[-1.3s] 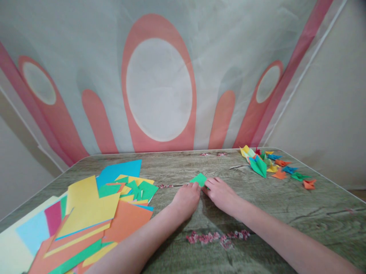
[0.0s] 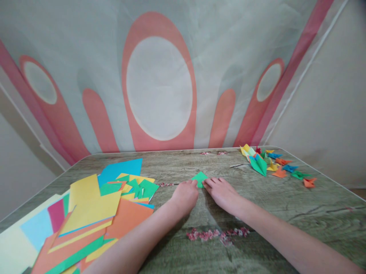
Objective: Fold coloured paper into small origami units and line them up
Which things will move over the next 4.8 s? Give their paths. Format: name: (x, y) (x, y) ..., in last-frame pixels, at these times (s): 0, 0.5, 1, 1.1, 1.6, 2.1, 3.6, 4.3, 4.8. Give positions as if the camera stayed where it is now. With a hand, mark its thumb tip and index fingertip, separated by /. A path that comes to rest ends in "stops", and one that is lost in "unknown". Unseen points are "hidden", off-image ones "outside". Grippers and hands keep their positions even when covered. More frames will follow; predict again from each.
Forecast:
left hand: (195, 194)/(196, 193) (194, 193)/(195, 193) (196, 193)/(198, 191) (197, 192)/(198, 191) (196, 193)/(197, 193) (188, 187)/(190, 188) (200, 194)/(200, 195) (198, 192)/(201, 193) (199, 184)/(199, 187)

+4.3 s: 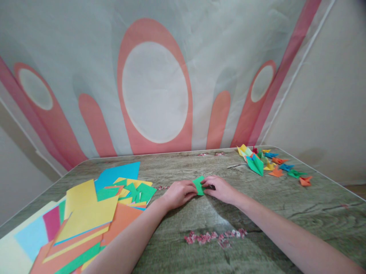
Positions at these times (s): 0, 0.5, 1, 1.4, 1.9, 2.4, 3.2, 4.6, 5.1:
left hand: (196, 194)/(199, 195) (197, 186)/(197, 189) (197, 185)/(196, 188) (196, 185)/(196, 188) (200, 196)/(201, 190) (206, 208)/(201, 189) (208, 210)/(201, 189) (206, 208)/(202, 193) (196, 200)/(191, 193)
right hand: (205, 192)/(202, 190) (209, 192)/(202, 189) (224, 192)/(202, 189) (224, 195)/(202, 191) (223, 196)/(200, 191) (223, 197)/(201, 190) (225, 196)/(202, 193) (219, 195)/(202, 195) (220, 195)/(203, 195)

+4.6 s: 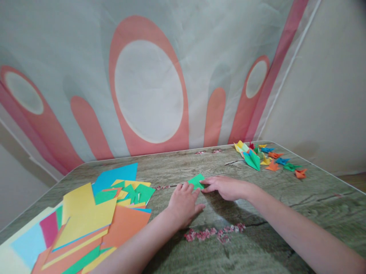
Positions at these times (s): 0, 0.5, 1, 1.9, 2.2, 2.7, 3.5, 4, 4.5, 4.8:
left hand: (204, 205)/(200, 191) (194, 198)/(190, 191) (202, 202)/(201, 189) (205, 205)/(202, 194) (204, 204)/(203, 192) (203, 204)/(203, 192) (203, 207)/(203, 191) (194, 187)/(190, 180) stops
right hand: (218, 192)/(201, 193) (218, 191)/(201, 193) (218, 192)/(200, 192) (202, 189)/(198, 186) (217, 187)/(200, 188) (218, 186)/(203, 185) (203, 183)/(201, 176) stops

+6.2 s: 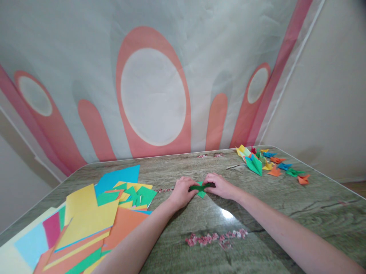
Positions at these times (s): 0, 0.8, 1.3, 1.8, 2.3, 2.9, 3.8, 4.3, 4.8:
folded green paper: (200, 188) (201, 189) (201, 188) (201, 189) (199, 188) (198, 186) (199, 186) (197, 185) (199, 180)
left hand: (198, 192)/(200, 187) (204, 200)/(203, 191) (209, 206)/(204, 190) (207, 205)/(203, 190) (206, 203)/(203, 188) (203, 202)/(198, 187) (201, 199)/(192, 190) (189, 186)/(192, 184) (189, 179)/(189, 172)
right hand: (204, 190)/(203, 188) (207, 196)/(203, 191) (204, 207)/(202, 194) (208, 212)/(208, 195) (210, 193)/(203, 188) (210, 192)/(206, 191) (213, 189)/(211, 189) (201, 194)/(201, 189) (206, 182)/(201, 175)

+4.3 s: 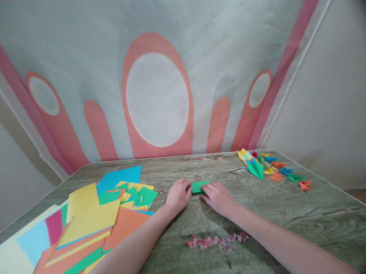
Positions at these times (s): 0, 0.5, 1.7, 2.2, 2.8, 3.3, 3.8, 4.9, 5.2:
left hand: (190, 188)/(193, 186) (190, 181)/(190, 173) (198, 190)/(195, 182) (199, 193)/(193, 172) (191, 193)/(194, 191) (196, 192)/(195, 194) (194, 186)/(194, 189) (209, 211)/(203, 188) (198, 194)/(204, 188)
right hand: (202, 196)/(202, 191) (207, 184)/(203, 177) (202, 196)/(198, 185) (210, 188)/(203, 186) (205, 192)/(202, 188) (206, 192)/(206, 193) (206, 185)/(209, 190) (206, 184)/(210, 188) (207, 184)/(209, 186)

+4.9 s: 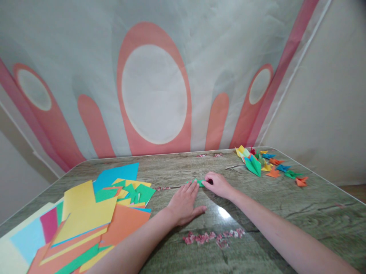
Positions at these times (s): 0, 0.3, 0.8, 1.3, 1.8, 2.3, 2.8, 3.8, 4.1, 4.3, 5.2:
left hand: (206, 208)/(201, 186) (195, 191)/(201, 185) (195, 185)/(199, 185) (196, 186)/(199, 183) (196, 185)/(201, 182) (195, 186)/(201, 184) (196, 186)/(201, 184) (194, 189)/(202, 187) (193, 189)/(202, 187) (191, 190)/(201, 188) (190, 193)/(201, 187)
right hand: (204, 181)/(207, 185) (204, 181)/(207, 183) (204, 180)/(205, 182) (204, 180)/(204, 182) (204, 179)/(204, 182) (204, 180)/(205, 182) (204, 179)/(204, 181) (204, 180)/(204, 181) (205, 179)/(204, 180) (208, 179)/(204, 179) (207, 190)/(202, 188)

